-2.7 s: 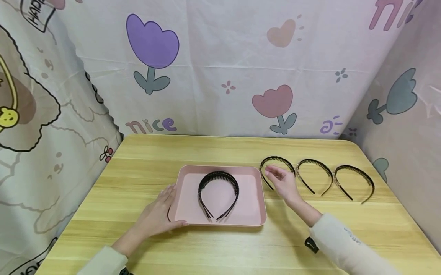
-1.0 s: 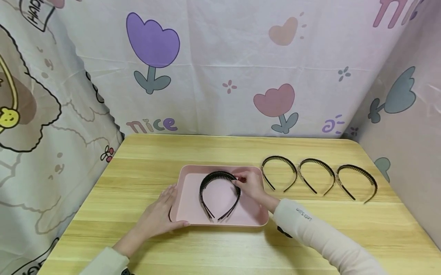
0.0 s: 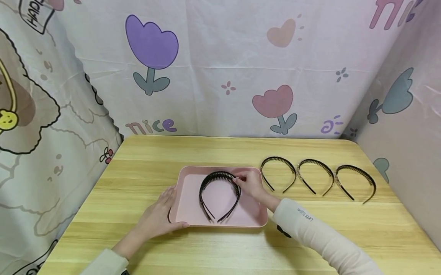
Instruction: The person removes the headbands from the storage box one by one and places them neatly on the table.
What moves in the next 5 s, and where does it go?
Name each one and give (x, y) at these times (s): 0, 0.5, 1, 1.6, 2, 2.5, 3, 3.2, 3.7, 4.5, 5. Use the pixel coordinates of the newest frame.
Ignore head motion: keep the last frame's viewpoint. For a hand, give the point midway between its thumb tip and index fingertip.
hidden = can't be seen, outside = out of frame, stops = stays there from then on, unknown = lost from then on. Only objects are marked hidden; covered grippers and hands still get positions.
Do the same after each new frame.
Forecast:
black toothed headband: (220, 193) (226, 192) (239, 192) (258, 193) (269, 197) (286, 204) (293, 215) (292, 219) (291, 221) stops
right hand: (229, 179) (236, 178) (250, 179) (268, 181) (280, 185) (296, 193) (303, 204) (302, 207) (301, 209) (300, 205) (288, 190)

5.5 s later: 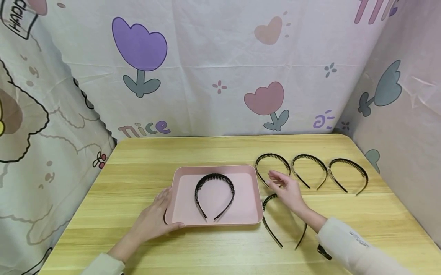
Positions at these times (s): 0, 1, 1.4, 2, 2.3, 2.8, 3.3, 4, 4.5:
black toothed headband: (214, 195) (214, 195) (214, 195) (214, 195) (215, 194) (215, 194) (216, 194) (223, 194) (234, 193)
right hand: (264, 178) (230, 176) (223, 175) (219, 179) (218, 180) (219, 179) (219, 177) (225, 177) (238, 176)

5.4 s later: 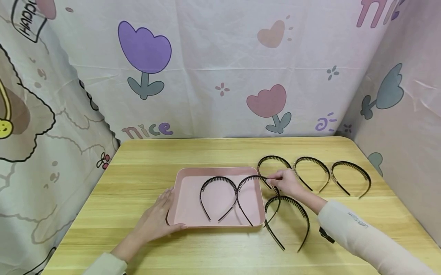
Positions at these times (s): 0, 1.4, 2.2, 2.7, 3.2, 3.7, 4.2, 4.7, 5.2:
black toothed headband: (258, 198) (300, 207) (325, 213) (331, 218) stops
right hand: (264, 181) (307, 192) (332, 200) (338, 204) (340, 205) (339, 206) (339, 196) (321, 182) (301, 177)

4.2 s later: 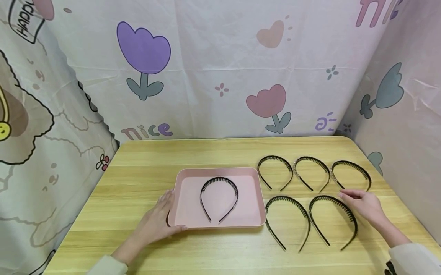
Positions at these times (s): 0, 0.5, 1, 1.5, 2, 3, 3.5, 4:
right hand: (339, 195) (321, 182) (302, 177) (285, 177) (267, 177) (236, 176) (228, 181) (226, 183)

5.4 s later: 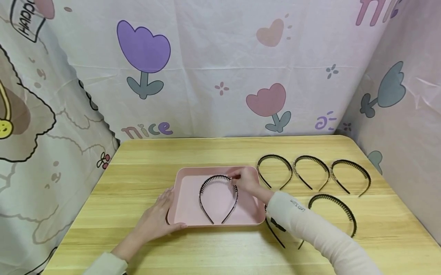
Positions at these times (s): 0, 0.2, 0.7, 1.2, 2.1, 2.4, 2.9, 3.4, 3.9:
black toothed headband: (218, 197) (220, 194) (230, 190) (243, 190) (268, 187) (277, 186) (293, 189) (313, 195) (334, 199)
right hand: (225, 181) (227, 177) (237, 173) (250, 173) (275, 171) (284, 171) (301, 174) (320, 179) (341, 186)

